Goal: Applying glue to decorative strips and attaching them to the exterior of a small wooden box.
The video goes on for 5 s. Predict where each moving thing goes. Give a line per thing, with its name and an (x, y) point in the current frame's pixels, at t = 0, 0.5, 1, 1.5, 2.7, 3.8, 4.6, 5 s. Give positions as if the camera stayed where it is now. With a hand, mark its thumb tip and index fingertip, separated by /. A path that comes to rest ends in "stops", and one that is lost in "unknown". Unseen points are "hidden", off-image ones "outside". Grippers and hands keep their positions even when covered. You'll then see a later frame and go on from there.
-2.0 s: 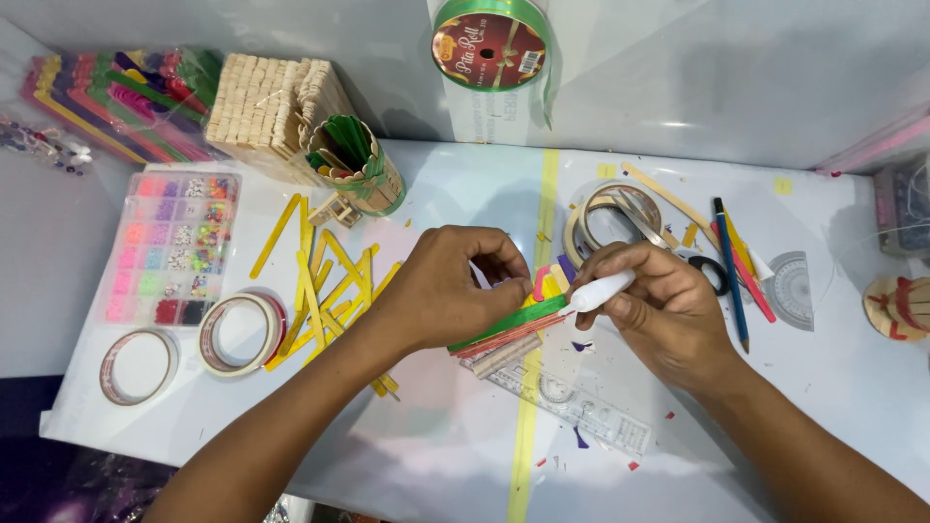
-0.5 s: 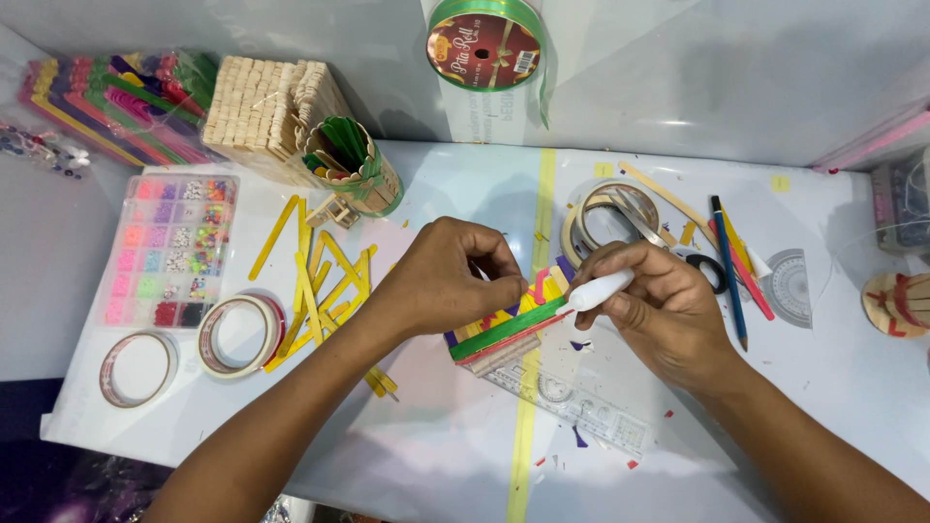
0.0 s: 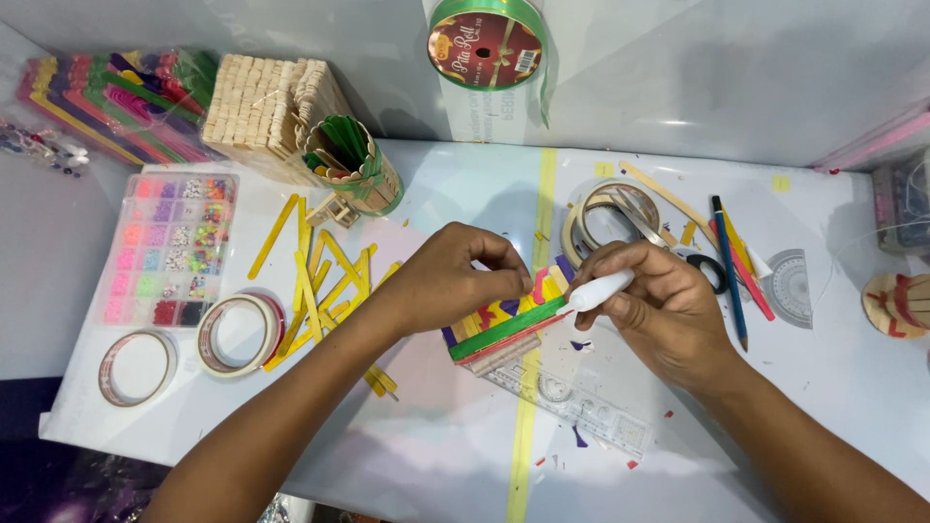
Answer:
small white glue bottle: (599, 292) (600, 292) (600, 292) (599, 291) (599, 291) (608, 272) (658, 180) (666, 149)
left hand: (525, 289)/(526, 294) (534, 295)/(531, 302) (532, 292)/(527, 301) (533, 293)/(528, 300) (519, 293)/(522, 291) (517, 344)/(494, 232) (492, 340)/(501, 276) (490, 343)/(494, 261)
right hand: (610, 298)/(596, 275) (609, 299)/(595, 276) (608, 297)/(595, 274) (609, 297)/(596, 275) (611, 297)/(595, 274) (618, 290)/(601, 259) (665, 186)/(651, 174) (651, 167)/(660, 138)

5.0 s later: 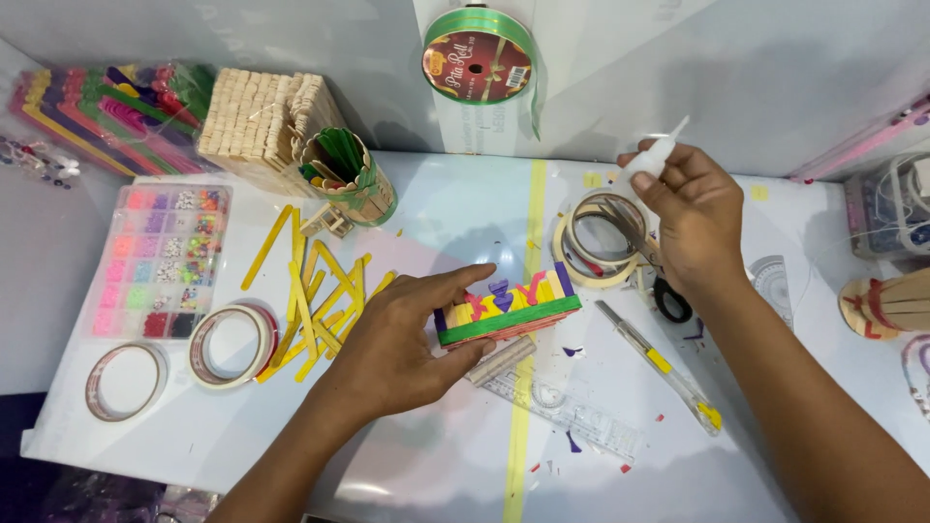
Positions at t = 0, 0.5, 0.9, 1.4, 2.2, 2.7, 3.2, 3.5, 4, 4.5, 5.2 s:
decorated wooden craft-stick box: (507, 307) (503, 301) (505, 286) (499, 288) (513, 246) (512, 249) (508, 252) (506, 237) (505, 194) (485, 179) (509, 189)
small white glue bottle: (651, 160) (622, 143) (613, 141) (606, 149) stops
left hand: (486, 348)/(488, 268) (484, 340)/(493, 279) (489, 328)/(490, 280) (483, 326)/(490, 285) (502, 253)/(506, 241) (500, 263)/(497, 263) (498, 269)/(496, 269) (496, 265)/(501, 255) (411, 193)/(448, 158) (430, 209)/(399, 146) (450, 223)/(420, 152)
right hand: (637, 177)/(645, 150) (606, 154)/(628, 146) (602, 153)/(627, 153) (628, 163)/(670, 127) (543, 267)/(531, 220) (553, 274)/(534, 233) (551, 280)/(532, 243) (549, 271)/(536, 236) (546, 258)/(548, 273) (511, 269)/(534, 250) (525, 259)/(539, 264)

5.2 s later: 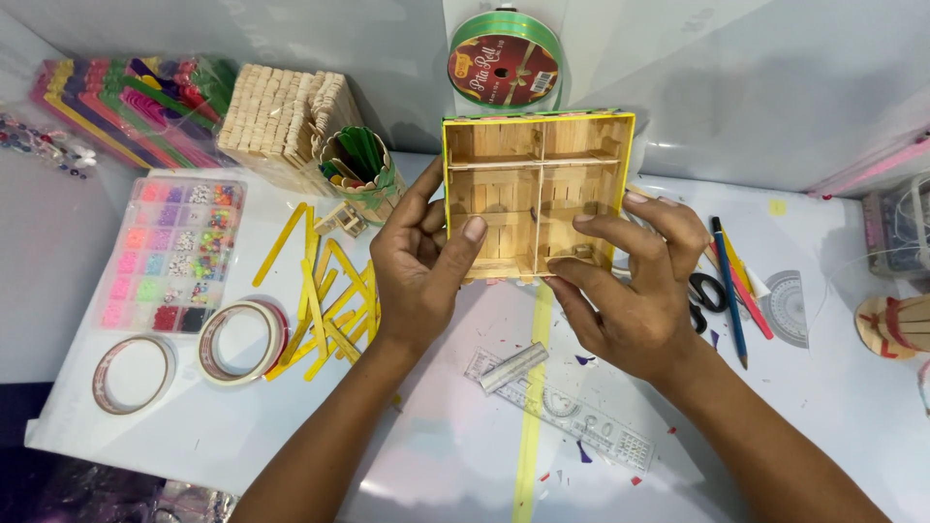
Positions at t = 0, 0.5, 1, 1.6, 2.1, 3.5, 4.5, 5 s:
decorated wooden craft-stick box: (536, 195) (533, 194) (540, 195) (531, 196) (536, 196) (587, 168) (584, 180) (586, 181)
left hand: (476, 226)/(446, 154) (476, 221)/(444, 154) (485, 233)/(446, 159) (472, 223)/(443, 159) (476, 228)/(444, 160) (499, 220)/(507, 223) (484, 213)/(486, 219) (475, 223)/(477, 217)
right hand: (549, 266)/(563, 271) (548, 268)/(562, 269) (546, 264)/(566, 273) (541, 272)/(560, 282) (544, 275)/(556, 289) (598, 257)/(634, 185) (603, 259)/(633, 200) (604, 258)/(630, 190)

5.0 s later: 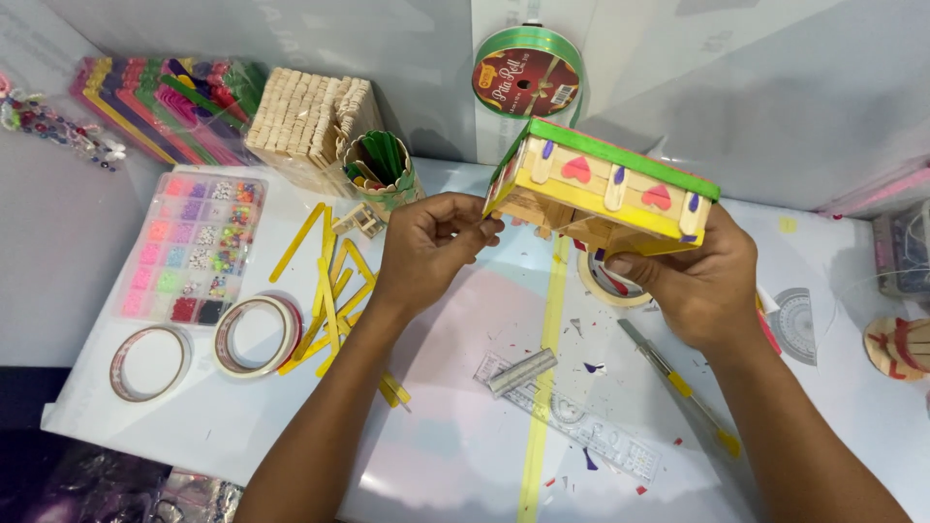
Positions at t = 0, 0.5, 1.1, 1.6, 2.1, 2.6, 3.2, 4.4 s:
decorated wooden craft-stick box: (600, 192) (600, 180) (573, 222) (564, 222) (555, 225) (548, 229) (545, 233) (537, 243)
left hand: (490, 229)/(492, 223) (458, 233)/(475, 247) (517, 251)/(519, 175) (511, 246)/(499, 187) (509, 252)/(496, 193) (511, 261)/(504, 205) (522, 266)/(526, 200) (526, 251)/(531, 206)
right hand: (615, 267)/(642, 202) (640, 226)/(644, 171) (644, 190)/(596, 216) (670, 215)/(669, 164) (604, 251)/(608, 196) (594, 258)/(606, 187) (594, 256)/(592, 195) (580, 265)/(574, 210)

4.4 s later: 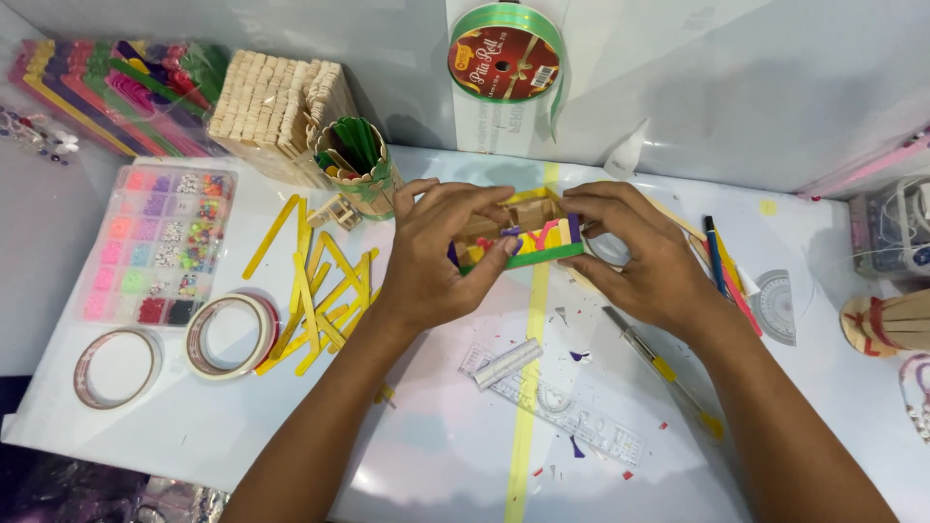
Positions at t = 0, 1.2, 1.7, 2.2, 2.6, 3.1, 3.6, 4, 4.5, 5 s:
decorated wooden craft-stick box: (519, 232) (532, 207) (509, 254) (548, 213) (548, 182) (542, 178) (542, 182) (535, 215) (539, 204) (548, 214)
left hand: (508, 241)/(511, 195) (439, 169)/(458, 176) (450, 219)/(467, 201) (508, 250)/(511, 208) (517, 264)/(508, 261) (517, 264)/(512, 269) (517, 269)/(511, 267) (529, 269)/(516, 250) (510, 269)/(514, 228) (487, 264)/(490, 242)
right hand: (563, 254)/(555, 197) (589, 243)/(596, 189) (565, 263)/(563, 209) (588, 242)/(581, 215) (599, 230)/(604, 228) (596, 231)/(609, 235) (589, 231)/(602, 229) (577, 250)/(570, 231) (582, 245)/(582, 216) (593, 245)/(600, 202)

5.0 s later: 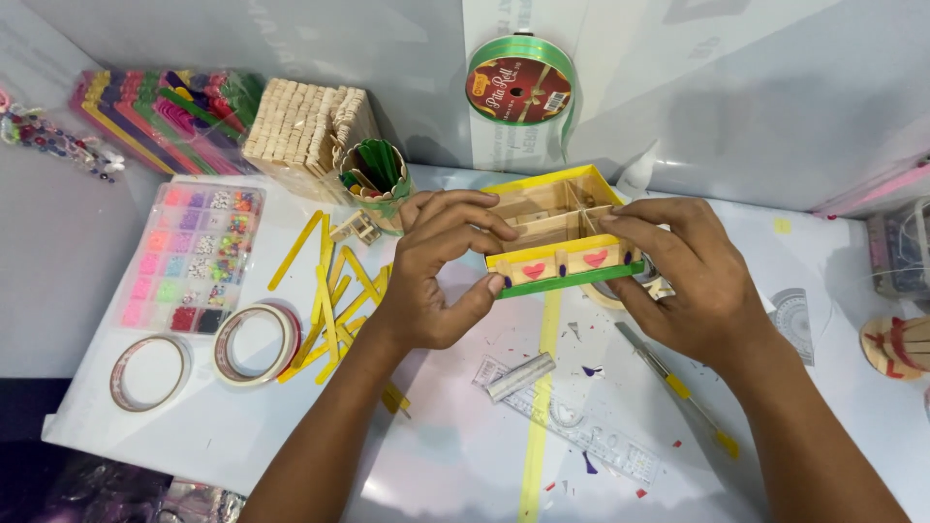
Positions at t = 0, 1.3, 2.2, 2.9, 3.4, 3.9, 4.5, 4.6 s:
decorated wooden craft-stick box: (561, 231) (553, 231) (539, 241) (508, 224) stops
small white glue bottle: (636, 174) (636, 174) hidden (640, 169) (638, 169) (672, 165) (542, 292) (535, 294)
left hand: (502, 278)/(505, 257) (507, 286)/(503, 268) (498, 284)/(494, 263) (483, 290)/(479, 275) (484, 290)/(480, 281) (488, 278)/(480, 278) (472, 290)/(485, 271) (472, 289)/(485, 272)
right hand: (605, 260)/(611, 220) (599, 264)/(601, 223) (595, 283)/(607, 183) (628, 188)/(659, 176) (635, 179)/(650, 178) (659, 174)/(689, 178) (548, 302)/(543, 284) (542, 302)/(534, 285)

